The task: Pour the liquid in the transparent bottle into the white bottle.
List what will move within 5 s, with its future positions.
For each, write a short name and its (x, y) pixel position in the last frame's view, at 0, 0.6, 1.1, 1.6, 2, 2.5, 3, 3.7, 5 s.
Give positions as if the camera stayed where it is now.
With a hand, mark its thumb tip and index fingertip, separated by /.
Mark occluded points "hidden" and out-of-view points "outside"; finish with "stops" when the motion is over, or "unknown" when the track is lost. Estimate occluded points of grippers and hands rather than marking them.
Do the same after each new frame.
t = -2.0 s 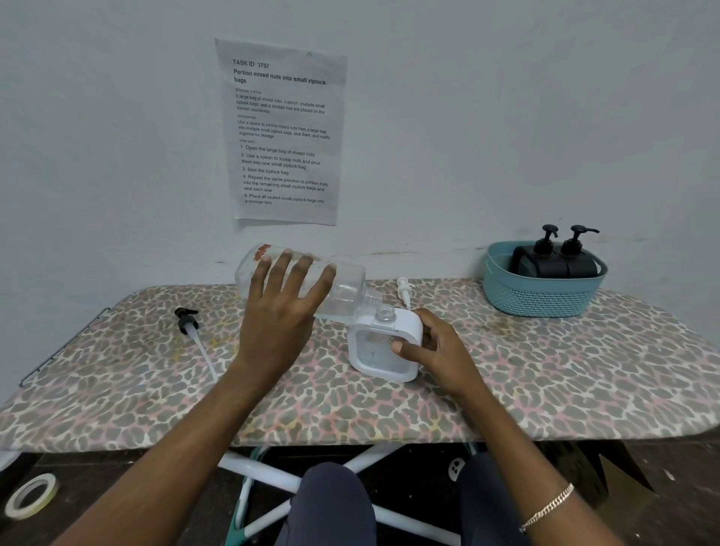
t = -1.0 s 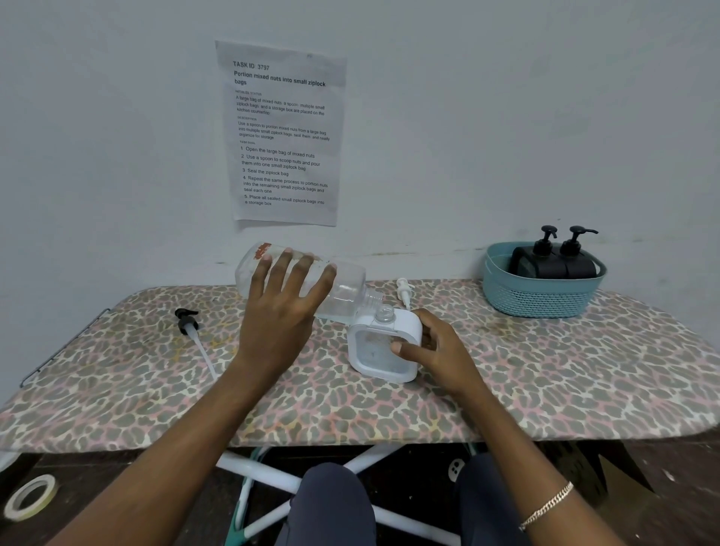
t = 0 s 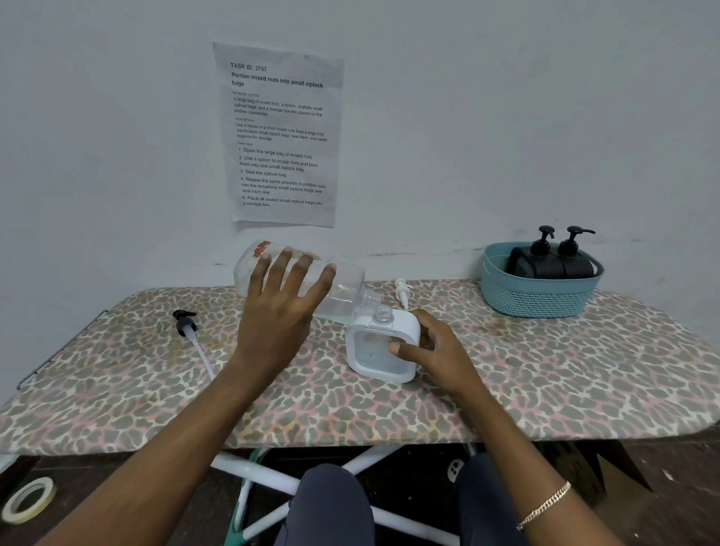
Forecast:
left hand: (285, 292)/(315, 260) (285, 290)/(316, 257) (284, 289)/(316, 256) (283, 288)/(317, 256) (284, 287)/(317, 256) (284, 286)/(319, 256) (284, 286)/(318, 256) (285, 286)/(320, 256) (290, 276)/(326, 252)

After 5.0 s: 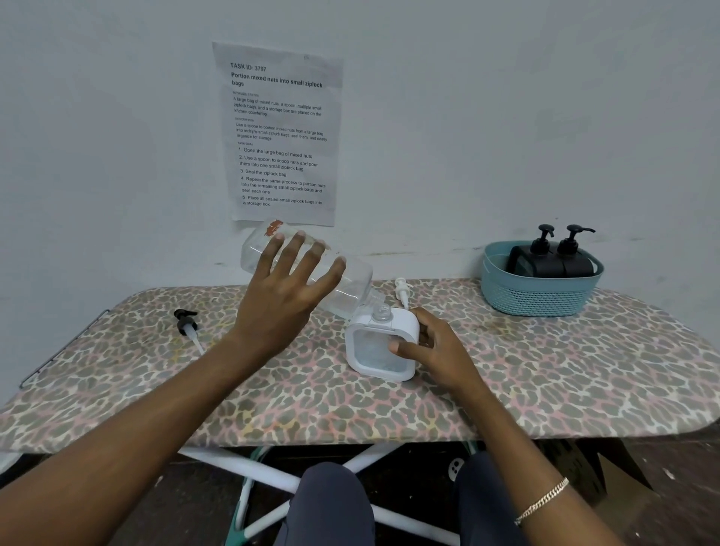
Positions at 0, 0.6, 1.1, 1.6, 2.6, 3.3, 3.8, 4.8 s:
transparent plastic bottle: (311, 271) (313, 268) (314, 263) (318, 260) (321, 258) (325, 255) (331, 252) (316, 272)
left hand: (289, 275)/(325, 251) (297, 266)/(331, 248) (297, 263)/(335, 246) (304, 260)/(339, 243) (307, 262)/(345, 242) (311, 256)/(350, 242) (321, 251)/(355, 239) (296, 279)/(333, 255)

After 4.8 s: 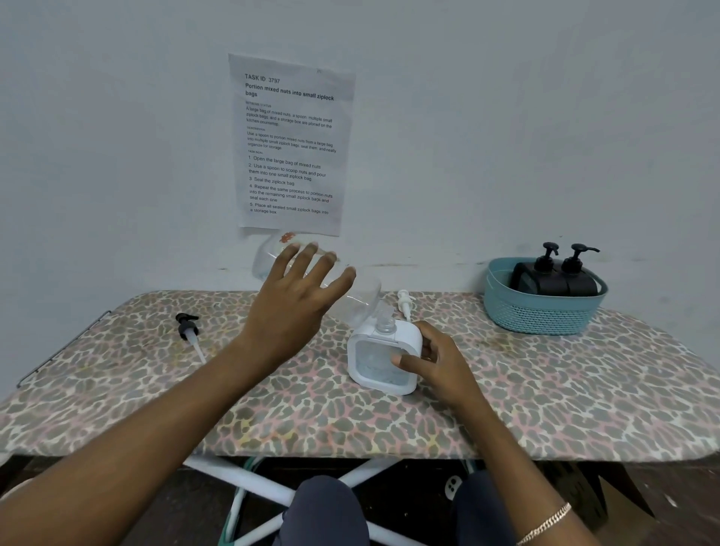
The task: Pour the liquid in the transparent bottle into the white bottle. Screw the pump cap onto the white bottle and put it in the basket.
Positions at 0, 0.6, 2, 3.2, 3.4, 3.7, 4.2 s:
transparent plastic bottle: (321, 281) (315, 304) (289, 307) stops
white square bottle: (384, 356) (385, 354) (394, 346) stops
white pump cap: (405, 303) (405, 303) (405, 303) (406, 305) (405, 306) (406, 257) (424, 222)
left hand: (300, 288)/(338, 265) (322, 327)/(319, 279) (310, 310)/(273, 294) (405, 355)/(370, 306) (402, 347)/(383, 309) stops
right hand: (395, 353)/(394, 331) (396, 353)/(397, 331) (397, 348)/(408, 326) (393, 298)/(417, 300) (396, 304)/(414, 300) (400, 255)/(411, 265) (423, 222)/(419, 224)

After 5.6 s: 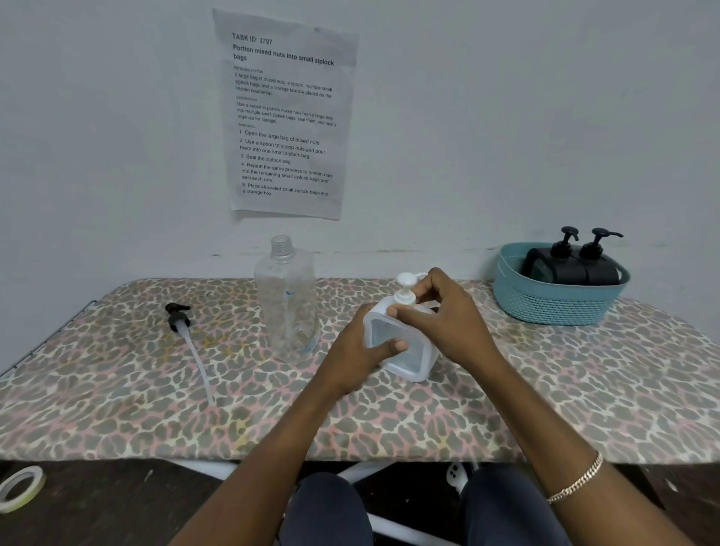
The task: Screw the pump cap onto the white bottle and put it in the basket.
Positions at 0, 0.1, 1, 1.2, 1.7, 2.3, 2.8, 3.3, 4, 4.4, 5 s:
right hand: (393, 309)/(415, 300) (389, 312)/(417, 299) (405, 301)/(400, 290) (407, 297)/(396, 284) (409, 307)/(401, 284) (404, 308)/(400, 282) (401, 308)/(395, 279) (385, 300)/(402, 247) (407, 308)/(424, 258) (408, 314)/(398, 286) (408, 310)/(413, 281)

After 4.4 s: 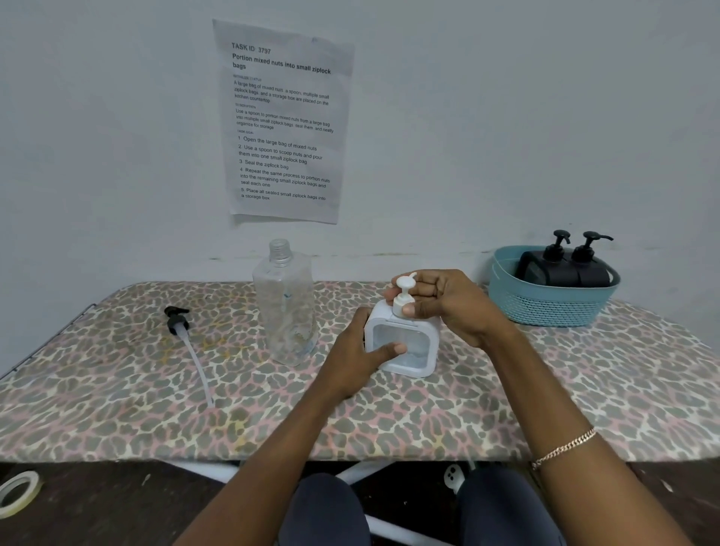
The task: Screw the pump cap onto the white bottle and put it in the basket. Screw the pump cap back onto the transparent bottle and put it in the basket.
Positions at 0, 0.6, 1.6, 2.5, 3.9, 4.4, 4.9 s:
white square bottle: (402, 339) (402, 339) (485, 259) (535, 242) (532, 274) (533, 271) (537, 268)
white pump cap: (405, 294) (406, 295) (497, 211) (546, 200) (533, 248) (534, 246) (539, 246)
left hand: (404, 340)/(389, 309) (404, 340)/(388, 310) (466, 255)/(443, 252) (515, 236)/(513, 241) (506, 271)/(503, 271) (504, 257)/(507, 263) (466, 271)/(454, 258)
right hand: (403, 315)/(394, 289) (404, 312)/(409, 283) (486, 250)/(510, 256) (525, 227)/(555, 232) (513, 271)/(535, 281) (523, 266)/(535, 274) (491, 270)/(512, 253)

